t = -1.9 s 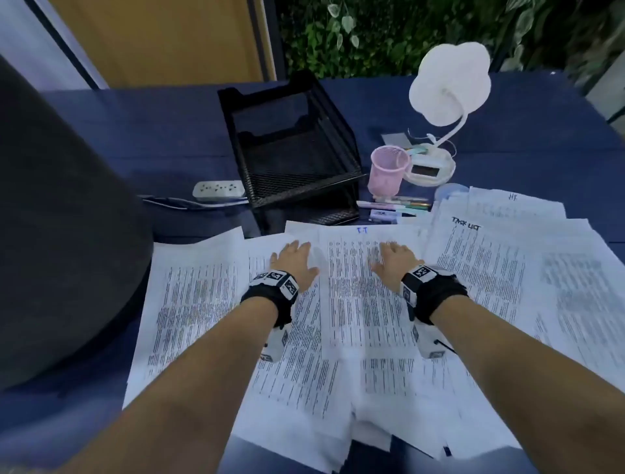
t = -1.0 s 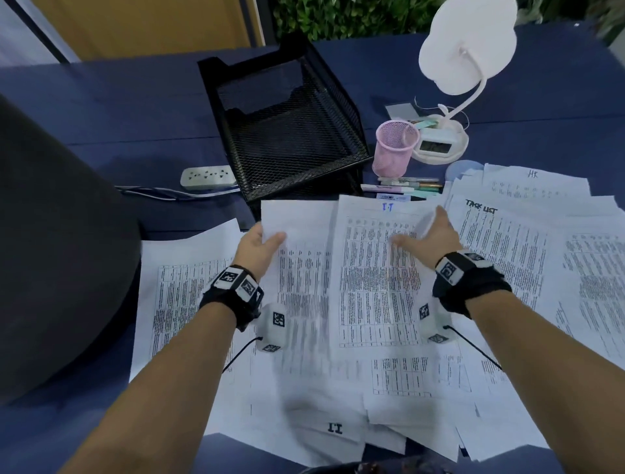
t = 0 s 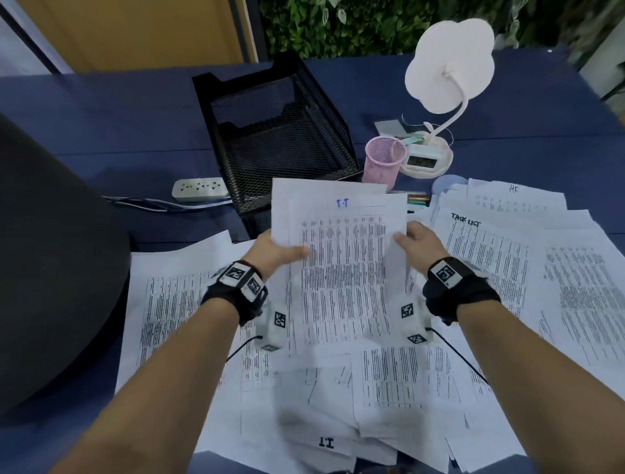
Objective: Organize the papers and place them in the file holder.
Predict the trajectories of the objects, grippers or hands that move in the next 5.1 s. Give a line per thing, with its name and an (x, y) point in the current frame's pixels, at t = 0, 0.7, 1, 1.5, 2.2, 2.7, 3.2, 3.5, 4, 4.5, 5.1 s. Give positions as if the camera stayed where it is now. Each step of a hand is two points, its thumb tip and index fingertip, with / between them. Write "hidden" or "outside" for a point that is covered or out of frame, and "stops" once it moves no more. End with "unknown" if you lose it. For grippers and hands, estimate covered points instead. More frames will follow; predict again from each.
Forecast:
stack of labeled printed papers: (342, 269) (338, 158) (329, 191) (349, 190) (333, 279) (336, 275) (358, 274) (348, 273) (349, 270) (357, 275) (351, 280)
sheet headed Task List: (493, 262) (493, 262) (493, 262) (493, 262) (494, 280) (365, 284) (367, 281) (356, 276) (357, 274) hidden hidden
printed sheet marked HR at the bottom: hidden hidden hidden hidden hidden (508, 321) (508, 321) (511, 318) (477, 291) (370, 291) (354, 293)
printed sheet marked H.R. in the corner: hidden hidden hidden hidden hidden hidden hidden hidden (525, 323) (525, 323) (501, 324)
left hand: (318, 250)/(302, 234) (292, 169)/(275, 149) (297, 195)/(266, 185) (312, 219)/(307, 207) (311, 284)/(288, 277) (304, 254)/(278, 263) (327, 275)/(296, 263) (309, 277)/(289, 265) (314, 278)/(289, 268) (325, 264)/(301, 266) (318, 279)/(304, 275)
right hand: (396, 233)/(398, 240) (378, 186)/(383, 166) (374, 203)/(376, 187) (403, 196)/(404, 186) (435, 287)/(449, 275) (385, 263)/(389, 271) (401, 283)/(394, 272) (425, 293)/(450, 273) (441, 258)/(441, 263) (431, 279)/(444, 276) (418, 289)/(451, 276)

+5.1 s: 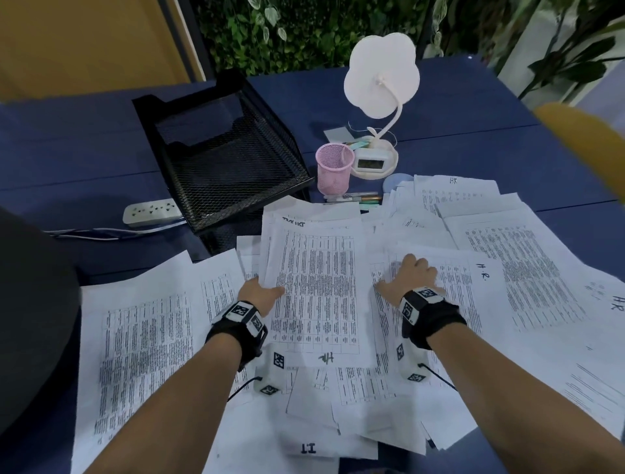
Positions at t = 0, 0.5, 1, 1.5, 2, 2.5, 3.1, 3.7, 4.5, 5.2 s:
stack of labeled printed papers: (316, 283) (315, 284) (320, 284) (325, 283) (345, 187) (334, 197) (343, 207) (236, 131) (221, 159) (225, 162)
printed sheet marked H.R. in the corner: (449, 303) (428, 295) (326, 288) (322, 291) (335, 211) (333, 215) (340, 221) (235, 144) (220, 162) (225, 166)
left hand: (283, 287)/(270, 285) (286, 287)/(267, 287) (274, 283)/(266, 275) (289, 277)/(277, 267) (302, 214)/(279, 231) (284, 208)/(265, 200) (297, 231)/(279, 220) (203, 187)/(182, 160) (200, 198)/(193, 194) (300, 272)/(299, 259)
right hand: (380, 283)/(408, 266) (399, 258)/(404, 255) (379, 272)/(386, 279) (367, 263)/(385, 253) (390, 202)/(393, 187) (385, 217)/(389, 198) (379, 242)/(385, 242) (313, 188)/(303, 175) (296, 172)/(295, 164) (393, 276)/(394, 270)

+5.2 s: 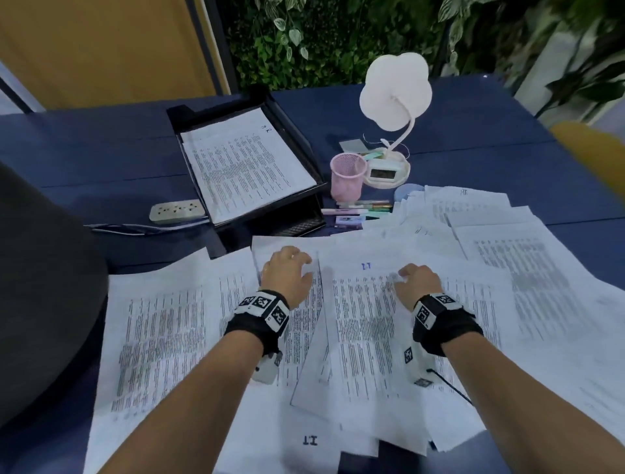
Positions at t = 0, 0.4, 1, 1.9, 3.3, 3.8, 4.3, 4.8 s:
thin stack of printed papers: (371, 332) (397, 339) (413, 329) (383, 234) (277, 162) (246, 160) (243, 165) (244, 166)
left hand: (309, 271)/(309, 258) (342, 289)/(319, 277) (373, 276)/(349, 267) (343, 227)/(327, 216) (242, 210)/(226, 188) (220, 197)/(208, 177) (222, 203)/(218, 192) (199, 276)/(184, 256)
right hand: (400, 280)/(401, 274) (454, 296)/(477, 288) (438, 288)/(462, 287) (432, 223)/(435, 227) (343, 215)/(337, 209) (308, 174)/(302, 164) (307, 176)/(308, 175) (291, 269)/(292, 262)

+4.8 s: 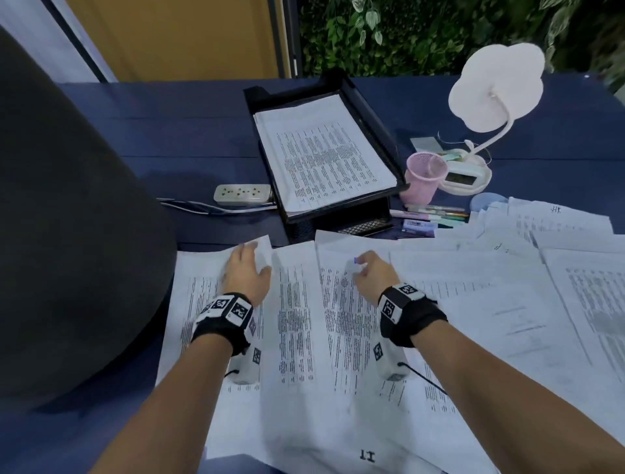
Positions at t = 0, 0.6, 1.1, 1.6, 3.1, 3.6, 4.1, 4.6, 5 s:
bundle of sheets with printed tables: (244, 332) (255, 335) (265, 331) (261, 330) (247, 322) (264, 298) (297, 242) (324, 255) (323, 220)
left hand: (264, 265)/(251, 242) (221, 298)/(197, 281) (245, 284)/(225, 264) (241, 280)/(233, 253) (234, 231)/(240, 231) (245, 214)/(259, 202) (274, 148)/(279, 113) (299, 241)/(262, 221) (271, 225)/(267, 209)
right hand: (359, 272)/(358, 263) (332, 290)/(333, 290) (342, 297)/(338, 296) (352, 293)/(344, 287) (341, 291)/(337, 278) (342, 268)/(345, 248) (347, 237)/(357, 212) (368, 252)/(375, 225) (376, 227)/(387, 203)

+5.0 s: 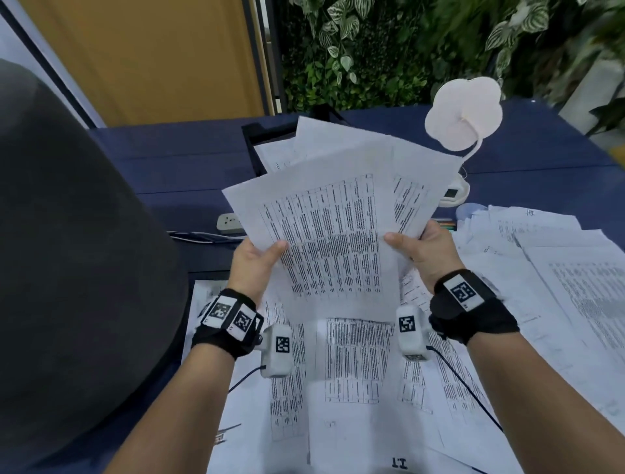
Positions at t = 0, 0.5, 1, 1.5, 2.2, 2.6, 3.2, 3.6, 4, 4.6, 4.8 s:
bundle of sheets with printed tables: (337, 233) (333, 163) (345, 228) (344, 236) (331, 142) (322, 176) (322, 178) (322, 178) (322, 178) (322, 178) hidden
blank white sheet: hidden (382, 335) (367, 319) (367, 319) (367, 319) (367, 319) (367, 319) (365, 324) (358, 299) (342, 196) (330, 177)
left hand: (286, 243)/(280, 230) (277, 190)/(261, 165) (293, 214)/(289, 197) (309, 236)/(298, 217) (289, 196)/(270, 167) (301, 214)/(291, 191) (277, 221)/(259, 201) (303, 292)/(290, 279) (297, 256)/(294, 262) (309, 229)/(299, 204) (336, 262)/(328, 218)
right hand: (384, 236)/(390, 215) (398, 182)/(406, 156) (399, 215)/(401, 190) (394, 244)/(393, 217) (393, 213)/(389, 214) (393, 191)/(386, 183) (404, 216)/(409, 214) (406, 294)/(409, 287) (405, 303)/(414, 298) (391, 217)/(388, 205) (378, 190)/(382, 177)

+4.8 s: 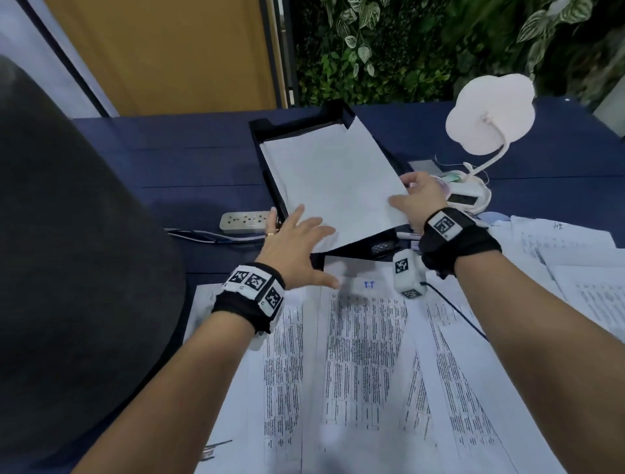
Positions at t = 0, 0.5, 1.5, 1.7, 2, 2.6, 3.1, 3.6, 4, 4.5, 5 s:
blank white sheet: (337, 186) (325, 175) (332, 182) (332, 182) (332, 182) (332, 182) (332, 182) hidden hidden hidden hidden
stack of printed papers marked IT in blue: (363, 357) (363, 357) (367, 347) (363, 329) (355, 236) (384, 193) (358, 256) (333, 190) (337, 171) (328, 179) (331, 182)
left hand: (340, 277)/(334, 227) (334, 247)/(325, 215) (338, 315)/(334, 304) (331, 290)/(333, 280) (302, 217)/(300, 203) (333, 203)/(318, 179) (329, 223)/(306, 225) (276, 169)/(262, 158) (297, 204)/(277, 171) (321, 233)/(307, 227) (281, 260)/(264, 239)
right hand: (390, 198)/(396, 183) (396, 200)/(390, 195) (422, 319)/(428, 301) (434, 322)/(436, 301) (419, 283)/(436, 266) (441, 206)/(443, 191) (412, 250)/(414, 230) (417, 265)/(413, 254) (410, 225)/(401, 217) (391, 197)/(394, 185) (396, 238)/(399, 224)

